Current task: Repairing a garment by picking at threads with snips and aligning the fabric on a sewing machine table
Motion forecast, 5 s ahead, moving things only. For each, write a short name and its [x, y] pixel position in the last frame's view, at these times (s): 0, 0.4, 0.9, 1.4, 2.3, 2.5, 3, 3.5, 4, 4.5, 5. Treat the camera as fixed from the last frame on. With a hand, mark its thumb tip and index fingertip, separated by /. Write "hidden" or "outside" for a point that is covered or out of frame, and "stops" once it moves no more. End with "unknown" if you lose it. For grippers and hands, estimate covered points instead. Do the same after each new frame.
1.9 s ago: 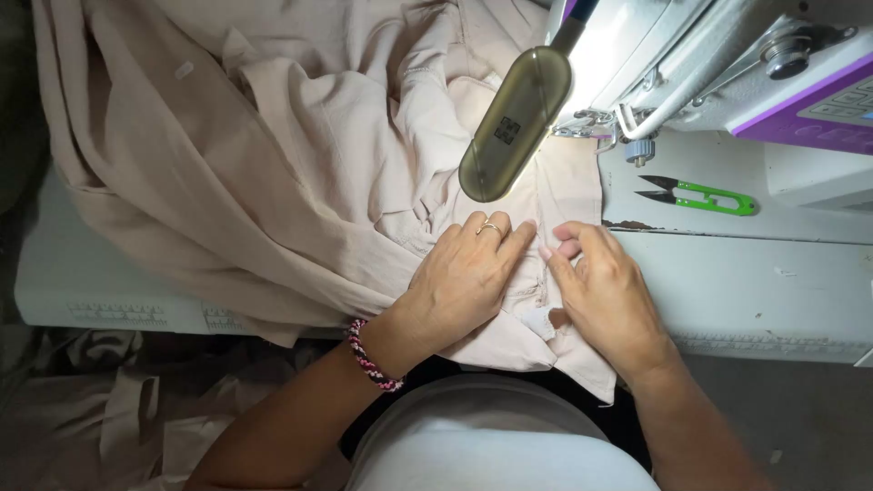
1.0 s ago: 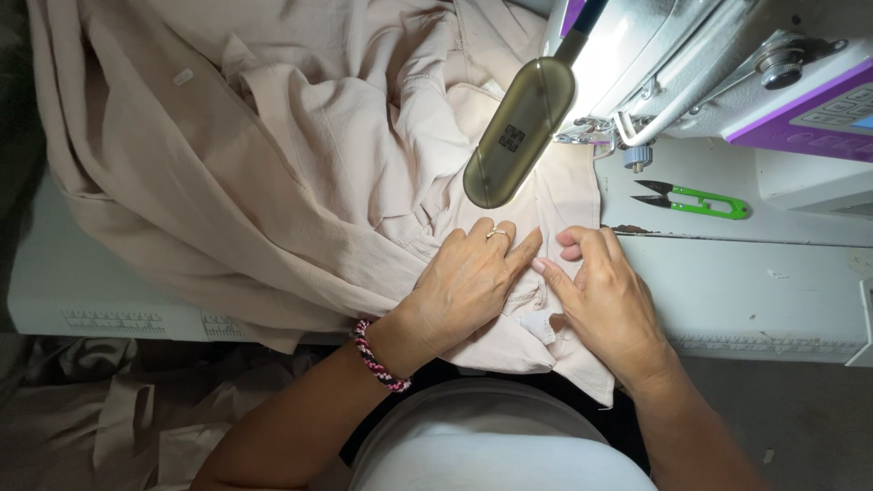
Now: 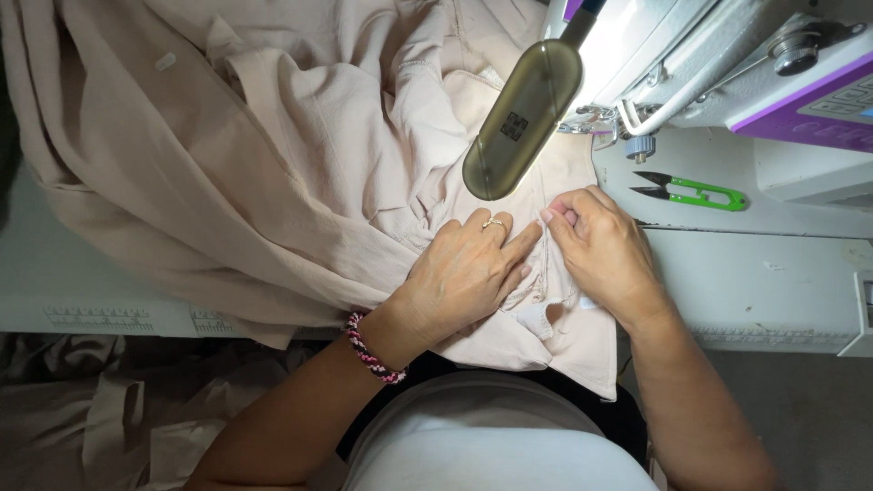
pale pink garment: [349, 181] [348, 182] [349, 183] [349, 177] [350, 180] [355, 181] [365, 182] [365, 180] [375, 181] [378, 178] [369, 178]
left hand: [525, 269]/[541, 220] [524, 269]/[535, 225] [525, 276]/[530, 217] [523, 273]/[536, 220] [509, 254]/[523, 220] [507, 248]/[522, 221] [544, 284]/[524, 276] [532, 281]/[530, 273] [535, 278]/[529, 275] [535, 263]/[519, 265] [536, 263]/[522, 264]
right hand: [546, 214]/[556, 216] [571, 200]/[581, 205] [537, 215]/[567, 198] [563, 210]/[564, 195] [565, 222]/[552, 210] [572, 226]/[554, 217] [566, 236]/[554, 221] [553, 324]/[560, 300] [560, 369]/[554, 356] [551, 376]/[541, 354] [588, 296]/[588, 289]

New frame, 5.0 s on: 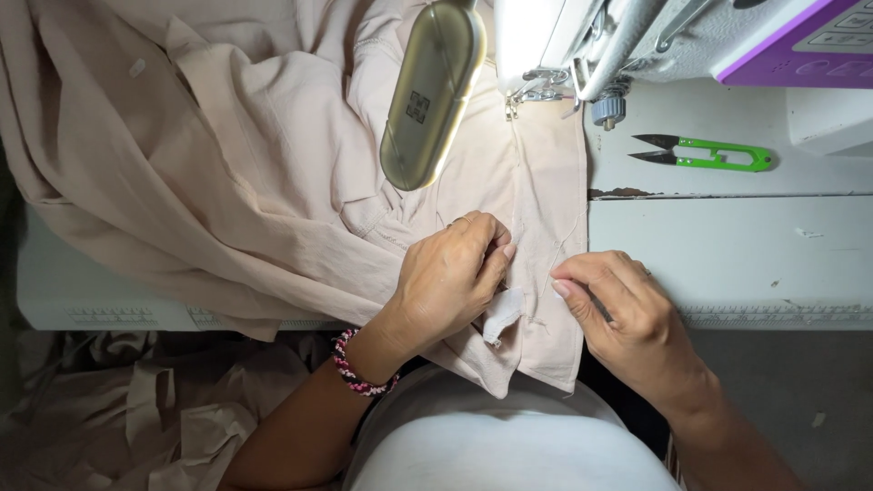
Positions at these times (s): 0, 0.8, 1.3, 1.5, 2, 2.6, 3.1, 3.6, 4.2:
pale pink garment: [323, 169] [315, 169] [310, 179] [310, 180] [309, 179] [309, 179] [310, 180] [320, 181] [320, 176]
left hand: [508, 247]/[495, 249] [526, 284]/[523, 255] [531, 297]/[515, 252] [532, 299]/[516, 255] [529, 304]/[517, 253] [527, 304]/[517, 255] [523, 300]/[514, 257] [519, 230]/[504, 241] [507, 233]/[507, 237]
right hand: [557, 282]/[557, 275] [537, 220]/[539, 224] [537, 210]/[532, 219] [537, 211]/[532, 218] [538, 209]/[533, 220] [539, 209]/[535, 221] [541, 210]/[536, 224] [545, 223]/[539, 219] [546, 214]/[537, 216]

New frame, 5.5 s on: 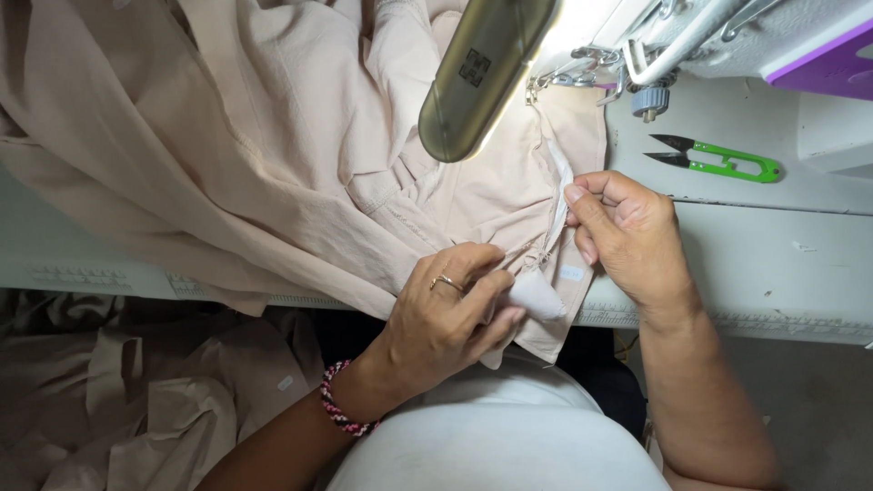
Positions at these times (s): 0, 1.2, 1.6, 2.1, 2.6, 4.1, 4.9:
left hand: [520, 306]/[511, 279] [515, 311]/[512, 280] [488, 303]/[416, 286] [427, 203]/[424, 172] [516, 261]/[492, 261] [530, 237]/[512, 240] [530, 236]/[521, 234]
right hand: [572, 189]/[563, 196] [563, 361]/[537, 337] [570, 344]/[539, 337] [591, 347]/[549, 342] [549, 400]/[545, 354] [563, 242]/[556, 240] [590, 233]/[632, 171]

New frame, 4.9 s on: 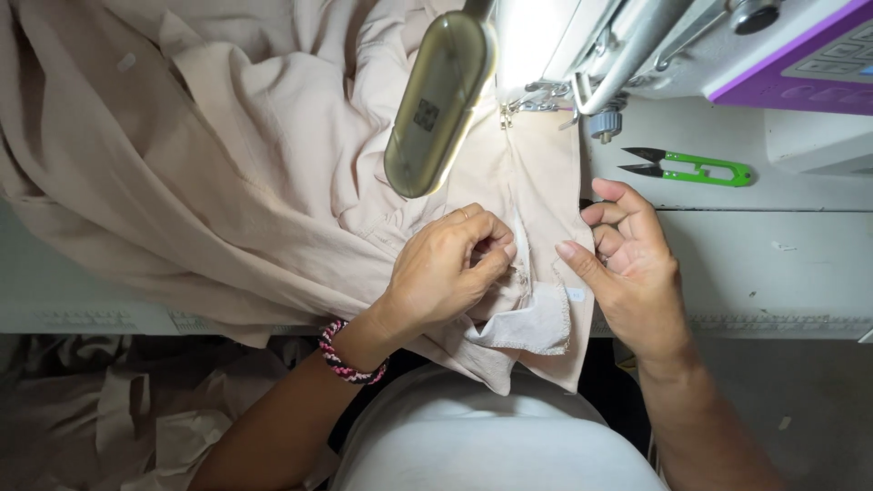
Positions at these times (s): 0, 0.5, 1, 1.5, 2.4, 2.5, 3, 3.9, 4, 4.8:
pale pink garment: [321, 175] [323, 174] [321, 171] [322, 172] [312, 179] [310, 183] [305, 185] [313, 181] stops
left hand: [509, 253]/[501, 251] [513, 239]/[504, 245] [509, 233]/[506, 241] [510, 238]/[509, 242] [519, 278]/[517, 256] [521, 281]/[519, 257] [509, 284]/[512, 281] [510, 259]/[504, 259] [511, 256]/[506, 257] [519, 256]/[513, 256]
right hand: [567, 246]/[601, 186] [571, 239]/[602, 179] [577, 234]/[600, 185] [576, 236]/[597, 191] [555, 255]/[549, 261] [561, 249]/[554, 253] [557, 251]/[550, 252] [551, 249]/[548, 256] [541, 260]/[540, 260] [586, 230]/[566, 227]

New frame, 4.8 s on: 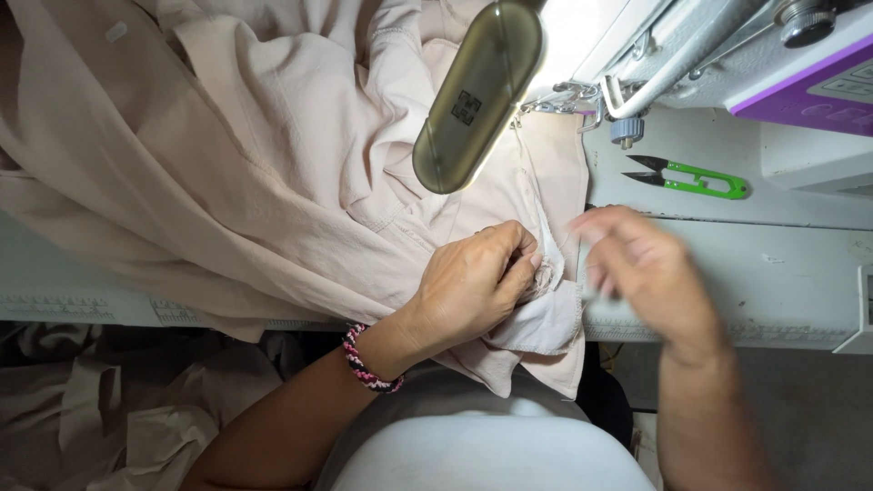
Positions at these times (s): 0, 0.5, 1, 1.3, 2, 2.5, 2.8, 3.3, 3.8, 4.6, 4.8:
green thread snips: [686, 177] [684, 191] [610, 286] [593, 278] [622, 279] [607, 286] [586, 277] [576, 270] [609, 276] [592, 255] [597, 262]
right hand: [596, 235]/[575, 231] [694, 192]/[691, 188] [584, 274]/[597, 255] [582, 264]/[584, 260] [593, 267]/[616, 241] [596, 264]/[605, 249] [581, 269]/[583, 255] [578, 263]/[579, 251] [575, 271]/[598, 240] [567, 247]/[573, 230] [575, 257]/[593, 223]

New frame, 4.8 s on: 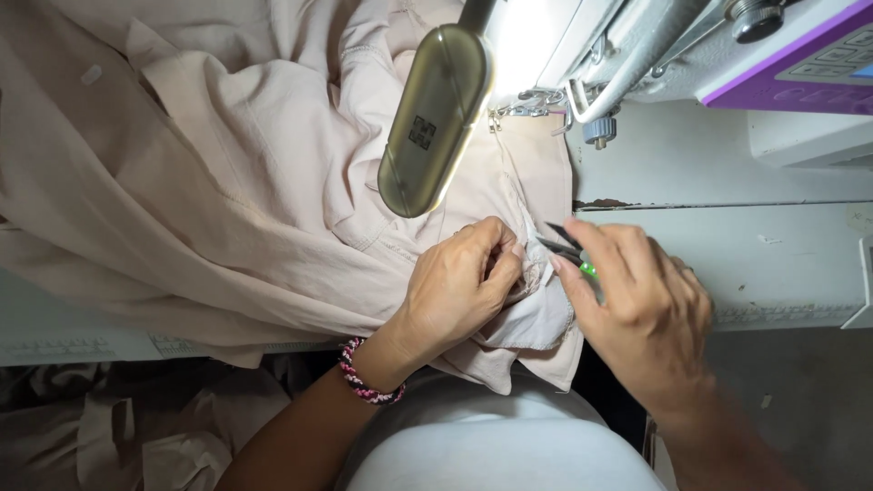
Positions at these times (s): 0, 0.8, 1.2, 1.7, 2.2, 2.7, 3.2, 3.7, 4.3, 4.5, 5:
green thread snips: [584, 262] [549, 252] [568, 249] [569, 250] [549, 247] [540, 244] [536, 245] [557, 253] [552, 245] [539, 240] [532, 233]
left hand: [515, 251]/[503, 257] [518, 253]/[504, 261] [519, 250]/[503, 252] [513, 241]/[502, 249] [518, 243]/[503, 252] [517, 243]/[501, 253] [517, 246]/[502, 254] [511, 230]/[501, 243] stops
right hand: [559, 261]/[572, 226] [551, 251]/[547, 237] [531, 241]/[528, 236] [540, 246]/[544, 230] [547, 247]/[547, 229] [547, 245]/[543, 226] [546, 241]/[539, 232] [532, 245]/[529, 241] [550, 243]/[554, 230] [542, 241]/[541, 224] [544, 233]/[539, 229]

